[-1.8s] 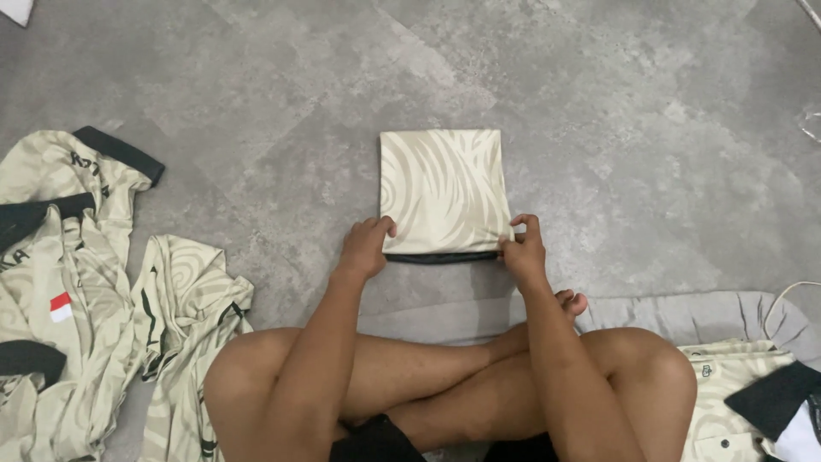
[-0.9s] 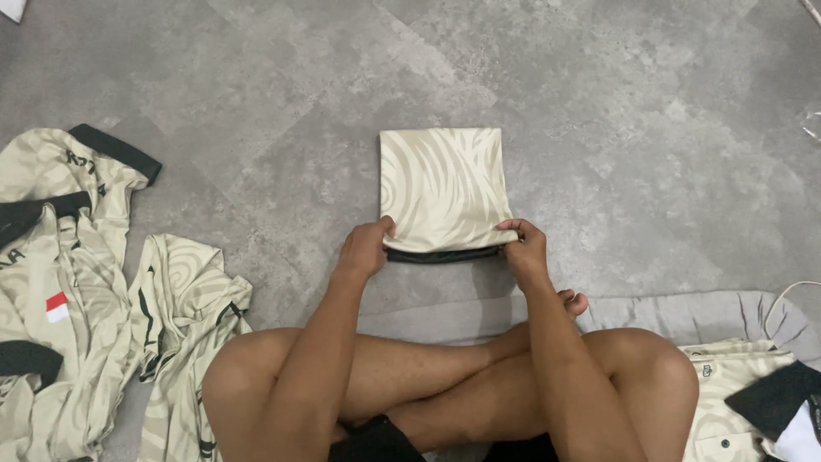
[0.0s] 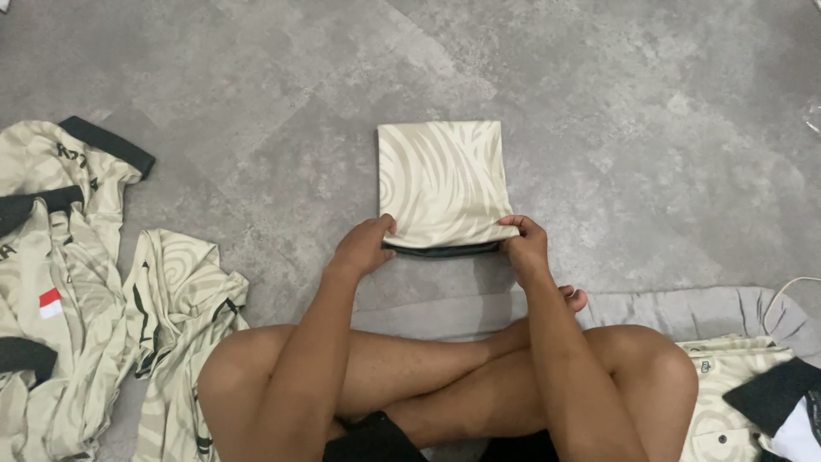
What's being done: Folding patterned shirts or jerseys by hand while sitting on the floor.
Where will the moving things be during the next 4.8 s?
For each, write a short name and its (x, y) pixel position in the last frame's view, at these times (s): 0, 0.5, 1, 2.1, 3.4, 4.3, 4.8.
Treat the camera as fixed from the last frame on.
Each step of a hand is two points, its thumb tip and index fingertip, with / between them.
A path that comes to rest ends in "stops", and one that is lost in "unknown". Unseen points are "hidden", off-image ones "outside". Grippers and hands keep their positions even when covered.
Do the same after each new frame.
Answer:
folded cream patterned polo jersey with black collar: (443, 187) (442, 187) (445, 186) (448, 184) (452, 257) (444, 245) (442, 233)
left hand: (391, 257)/(392, 236) (391, 249)/(393, 241) (389, 248)/(390, 228) (379, 222)/(387, 210) (368, 224)/(367, 220) (389, 199)/(378, 192) (397, 194)/(374, 179)
right hand: (504, 252)/(499, 224) (510, 252)/(499, 226) (499, 242)/(498, 222) (501, 224)/(504, 212) (531, 230)/(529, 238) (494, 204)/(505, 185) (483, 203)/(500, 178)

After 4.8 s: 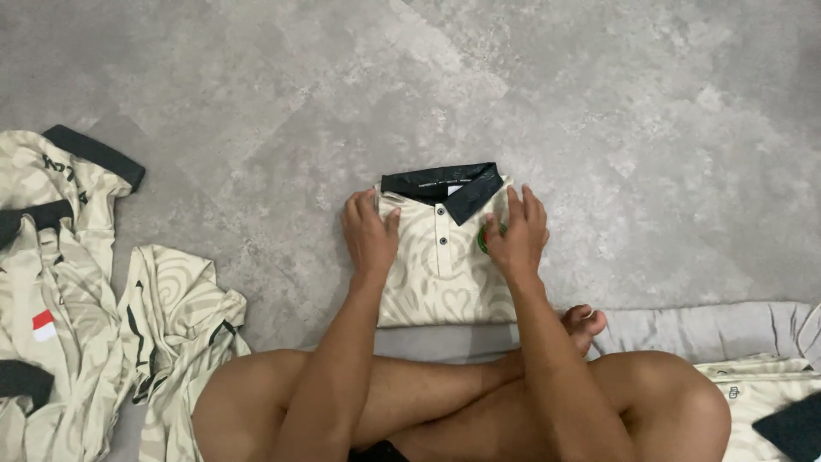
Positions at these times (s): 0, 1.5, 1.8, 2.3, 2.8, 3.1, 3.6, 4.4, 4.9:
left hand: (398, 208)/(372, 193) (421, 224)/(384, 198) (421, 214)/(395, 174) (436, 222)/(435, 204) (435, 218)/(438, 206) (436, 213)/(437, 205) (440, 219)/(437, 212) (437, 216)/(441, 200) (437, 217)/(423, 188)
right hand: (491, 216)/(510, 189) (464, 223)/(492, 192) (464, 223)/(492, 191) (462, 224)/(492, 191) (464, 233)/(457, 203) (464, 235)/(453, 206) (460, 235)/(448, 203) stops

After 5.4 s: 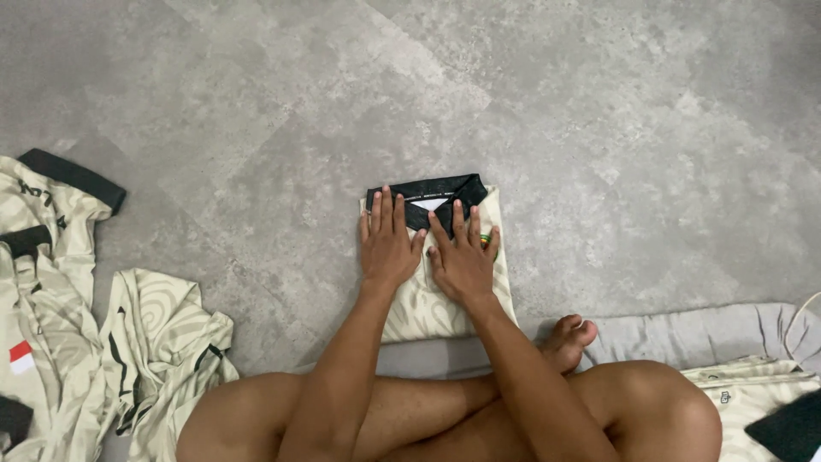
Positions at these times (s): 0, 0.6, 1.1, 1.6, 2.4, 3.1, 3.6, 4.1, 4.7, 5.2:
left hand: (425, 234)/(399, 198) (421, 233)/(374, 198) (349, 217)/(347, 212) (367, 212)/(362, 207) (367, 211)/(359, 198) (364, 207)/(360, 203) (372, 208)/(364, 203) (367, 205)/(364, 200) (409, 223)/(365, 198) (413, 228)/(360, 196)
right hand: (433, 249)/(430, 216) (445, 237)/(466, 204) (489, 222)/(495, 202) (495, 209)/(495, 194) (489, 209)/(493, 191) (484, 214)/(490, 193) (488, 212)/(494, 191) (493, 199)/(496, 193) (455, 215)/(482, 185) (457, 213)/(484, 179)

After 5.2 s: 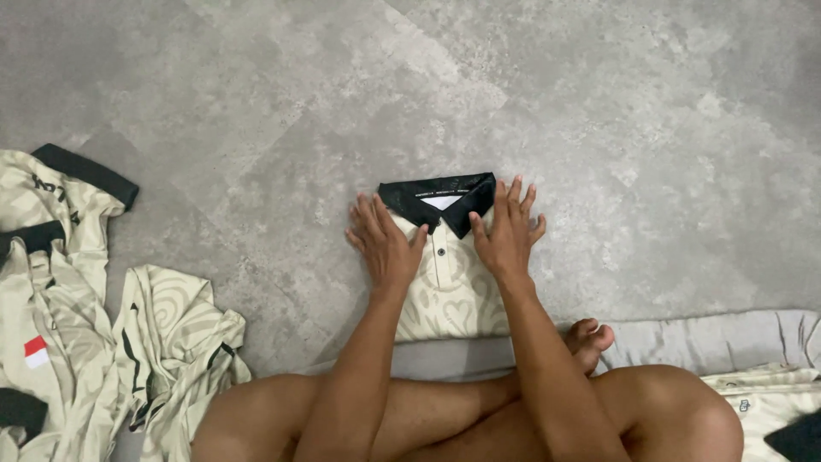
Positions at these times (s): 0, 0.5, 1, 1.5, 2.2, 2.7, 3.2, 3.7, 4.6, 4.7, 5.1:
folded cream patterned polo jersey with black collar: (446, 261) (446, 261) (446, 261) (445, 259) (445, 259) (445, 256) (446, 257) (444, 260) (562, 264) (625, 272) outside
left hand: (426, 229)/(373, 196) (422, 222)/(401, 205) (411, 217)/(379, 196) (384, 210)/(371, 206) (389, 198)/(389, 200) (390, 191)/(387, 191) (382, 196)/(383, 201) (374, 201)/(376, 198) (461, 208)/(444, 181) (506, 211)/(493, 181) (784, 279)/(784, 242)
right hand: (472, 214)/(500, 180) (437, 243)/(435, 211) (445, 230)/(456, 196) (503, 212)/(523, 200) (508, 188)/(515, 196) (514, 192)/(504, 204) (516, 189)/(508, 201) (529, 199)/(519, 205) (711, 240)/(672, 239) (800, 262)/(749, 261) outside

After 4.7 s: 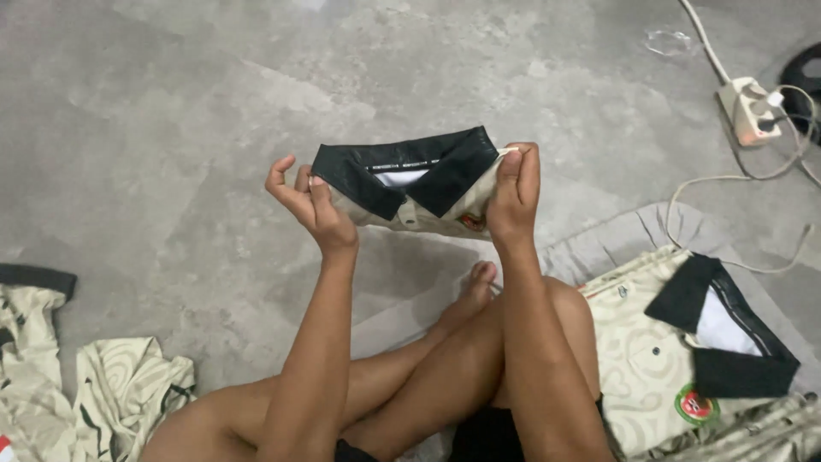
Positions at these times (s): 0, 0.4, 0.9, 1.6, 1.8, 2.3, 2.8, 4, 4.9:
folded cream patterned polo jersey with black collar: (410, 195) (585, 224) (695, 364) (638, 349) (641, 351) (646, 350) (645, 348) (629, 343) (629, 343)
left hand: (312, 178)/(288, 158) (506, 164)/(490, 139) (719, 241)/(715, 194) (703, 271)/(702, 235) (698, 272)/(706, 235) (669, 287)/(663, 254) (596, 314)/(596, 274) (683, 416)/(694, 341) (695, 450)/(701, 372)
right hand: (522, 151)/(503, 163) (796, 224)/(747, 226) outside (779, 381)/(790, 387) (779, 386)/(798, 393) (745, 371)/outside (615, 389)/(624, 355) (735, 316)/(768, 297) (756, 325)/(780, 298)

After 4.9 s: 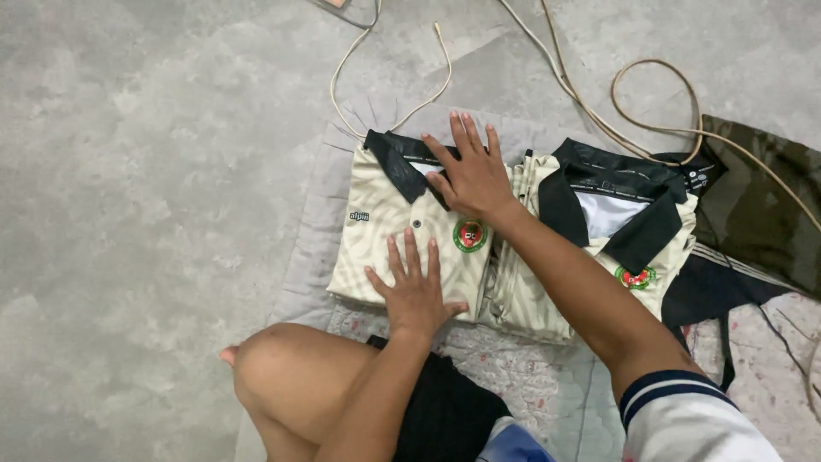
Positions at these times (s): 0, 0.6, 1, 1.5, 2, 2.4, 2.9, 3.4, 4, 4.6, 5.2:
left hand: (467, 304)/(431, 243) (458, 296)/(425, 248) (438, 292)/(390, 251) (436, 293)/(391, 251) (307, 326)/(253, 273) outside outside outside outside outside outside
right hand: (426, 173)/(423, 135) (428, 177)/(426, 147) (385, 187)/(373, 151) (385, 188)/(371, 152) (325, 237)/(311, 202) outside outside outside outside outside outside

